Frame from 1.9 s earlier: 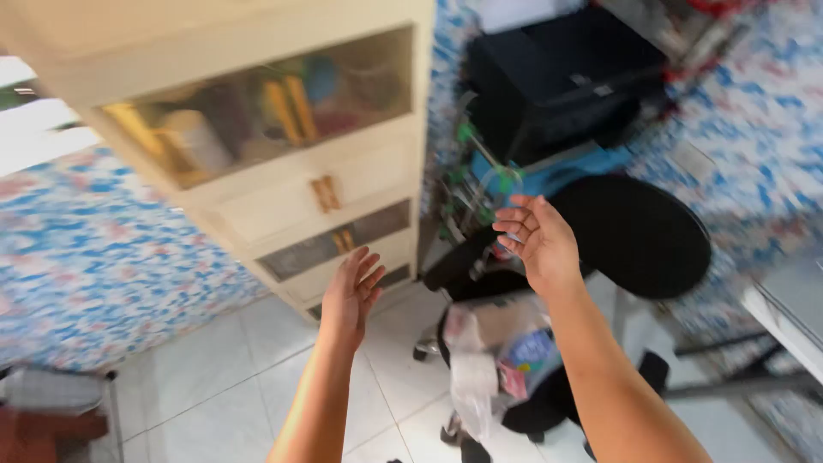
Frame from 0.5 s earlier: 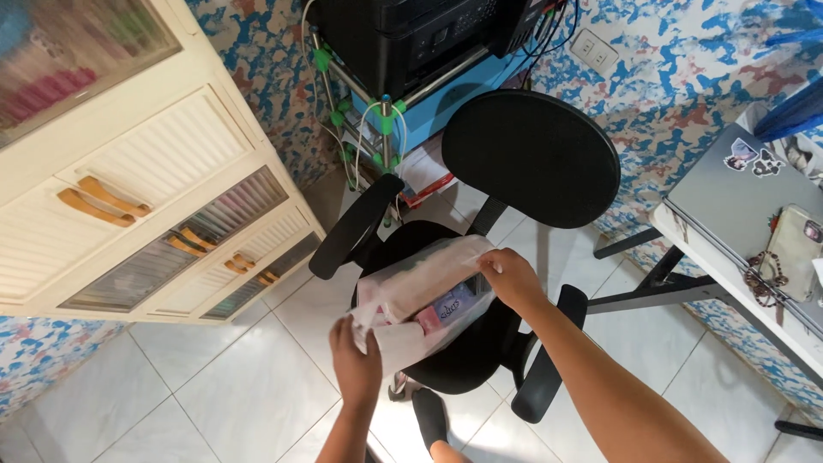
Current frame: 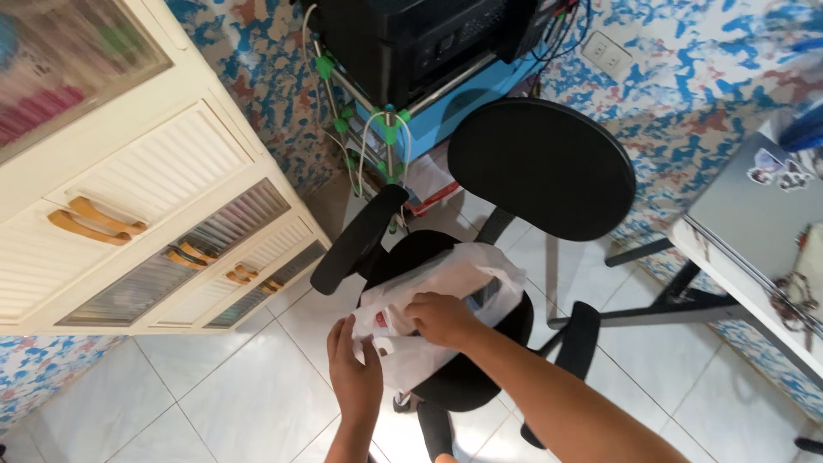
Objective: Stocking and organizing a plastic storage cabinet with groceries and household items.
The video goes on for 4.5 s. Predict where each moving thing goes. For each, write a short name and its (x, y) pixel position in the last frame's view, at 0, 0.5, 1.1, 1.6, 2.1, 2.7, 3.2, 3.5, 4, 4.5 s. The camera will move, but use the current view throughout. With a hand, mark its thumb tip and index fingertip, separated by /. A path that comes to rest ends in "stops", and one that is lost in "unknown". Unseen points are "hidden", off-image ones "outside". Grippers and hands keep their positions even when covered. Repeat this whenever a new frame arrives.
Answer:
translucent white plastic grocery bag: (437, 311) (438, 307) (445, 334) (428, 381) hidden hidden hidden hidden hidden hidden
bread loaf in green and white wrapper: (437, 283) (443, 287) (421, 291) (461, 282) (401, 277) (210, 350) (147, 344) (118, 342) (128, 307) (125, 300)
left hand: (365, 339)/(351, 317) (372, 333)/(364, 304) (384, 320)/(365, 290) (448, 345)/(409, 279) (437, 374)/(283, 309) outside/(119, 459) unknown
right hand: (418, 319)/(411, 316) (403, 325)/(389, 309) (447, 326)/(439, 276) (506, 289)/(518, 218) (438, 277)/(450, 202) (143, 347)/(83, 365) unknown

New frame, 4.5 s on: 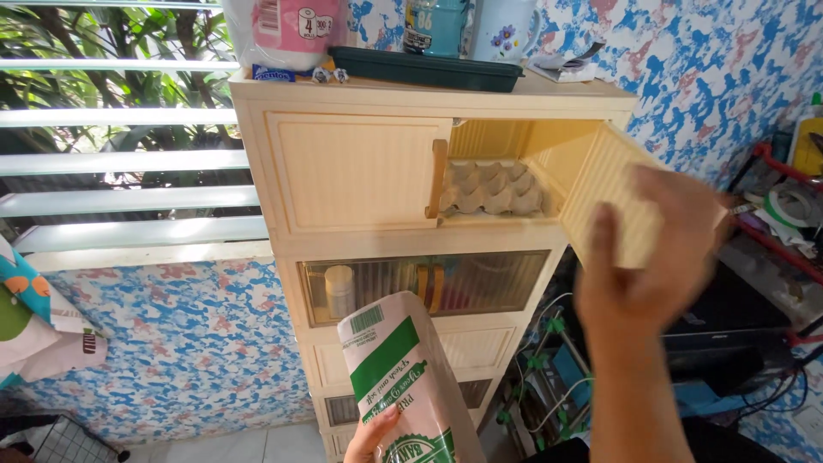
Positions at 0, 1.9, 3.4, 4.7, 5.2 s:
bread loaf in green and white wrapper: (409, 392) (396, 385) (491, 162) (480, 152) (478, 153)
cream ribbed cabinet door with orange handle: (637, 206) (677, 221) stops
left hand: (390, 404)/(389, 378) (383, 424)/(402, 405) (439, 176)/(405, 133) (424, 171)/(400, 137) (434, 185)/(408, 142)
right hand: (598, 206)/(627, 182) (369, 247)/(371, 219) (524, 128)/(564, 182) (524, 158)/(529, 159) (523, 163)/(543, 149)

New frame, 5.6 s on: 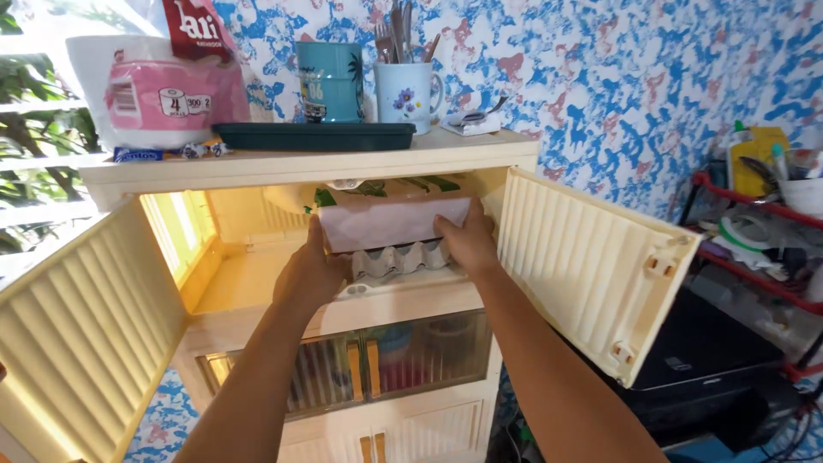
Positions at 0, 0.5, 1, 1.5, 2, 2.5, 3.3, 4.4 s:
left hand: (347, 256)/(309, 212) (345, 259)/(308, 210) (355, 266)/(317, 211) (351, 258)/(318, 207) (385, 264)/(348, 219) outside outside outside
right hand: (438, 220)/(474, 195) (433, 224)/(455, 199) (446, 207)/(463, 190) (445, 186)/(482, 181) (446, 203)/(468, 180) outside outside outside

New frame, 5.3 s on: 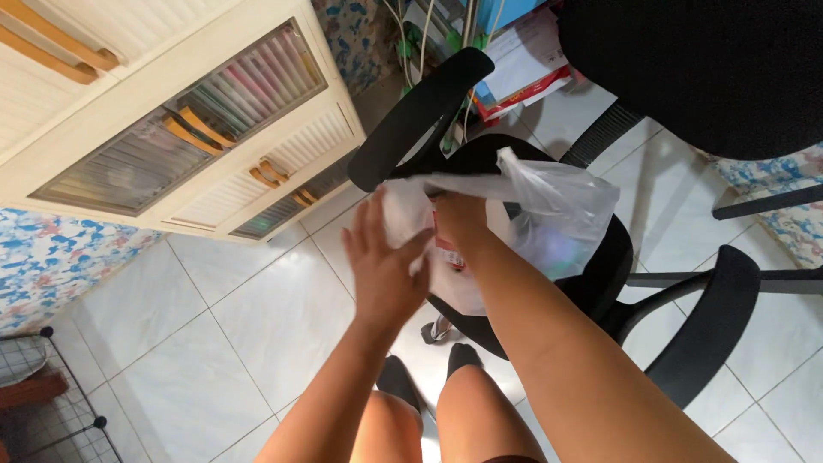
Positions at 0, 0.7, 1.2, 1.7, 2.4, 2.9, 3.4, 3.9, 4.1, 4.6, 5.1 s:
translucent white plastic grocery bag: (512, 231) (496, 243) (512, 232) (502, 234) (497, 269) stops
red sandwich spread pouch: hidden hidden (473, 249) (498, 205) (513, 205) hidden hidden hidden hidden hidden hidden
left hand: (412, 248)/(425, 231) (414, 272)/(401, 225) (461, 228)/(441, 214) (429, 249)/(416, 204) (478, 176)/(486, 182) unknown
right hand: (440, 213)/(438, 201) (453, 201)/(447, 191) (472, 219)/(467, 209) (513, 193)/(521, 181) (551, 191)/(543, 172) unknown

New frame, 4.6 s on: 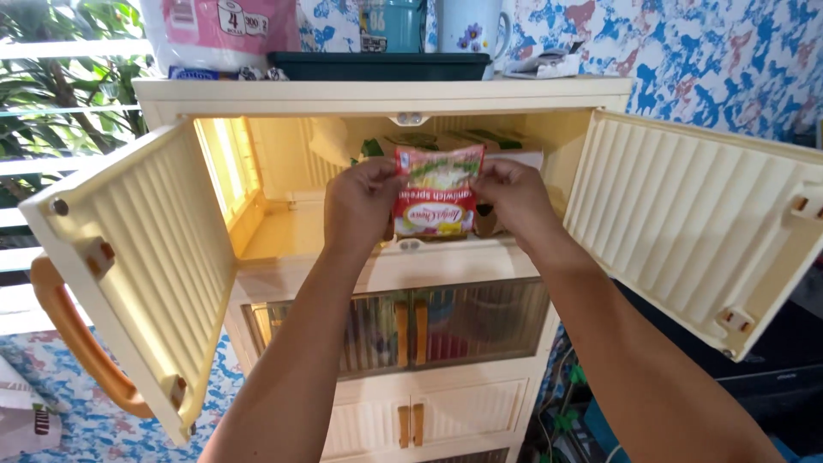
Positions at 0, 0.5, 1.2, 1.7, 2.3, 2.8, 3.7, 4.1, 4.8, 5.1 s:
red sandwich spread pouch: (436, 193) (425, 203) (430, 213) (408, 219) (402, 217) (399, 215) hidden hidden hidden hidden
small white paper scrap: hidden hidden hidden hidden (418, 249) (434, 233) (722, 426) outside hidden hidden
left hand: (402, 175)/(402, 171) (392, 189)/(388, 190) (414, 207)/(413, 196) (380, 221)/(376, 228) (375, 228)/(362, 233) (375, 226)/(360, 224) (687, 371)/(683, 366) outside outside outside
right hand: (473, 178)/(469, 176) (451, 223)/(456, 202) (432, 189)/(428, 174) (437, 205)/(438, 183) (414, 221)/(415, 232) (421, 215)/(426, 227) (744, 408)/(711, 393) outside unknown

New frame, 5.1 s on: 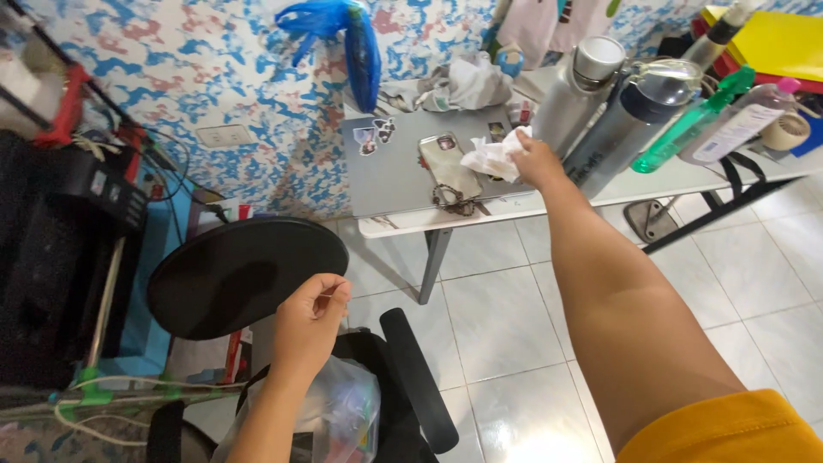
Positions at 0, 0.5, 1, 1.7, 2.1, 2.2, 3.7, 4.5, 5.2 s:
left hand: (349, 287)/(349, 288) (208, 321)/(213, 317) unknown
right hand: (510, 152)/(517, 129) (229, 205)/(210, 189) unknown

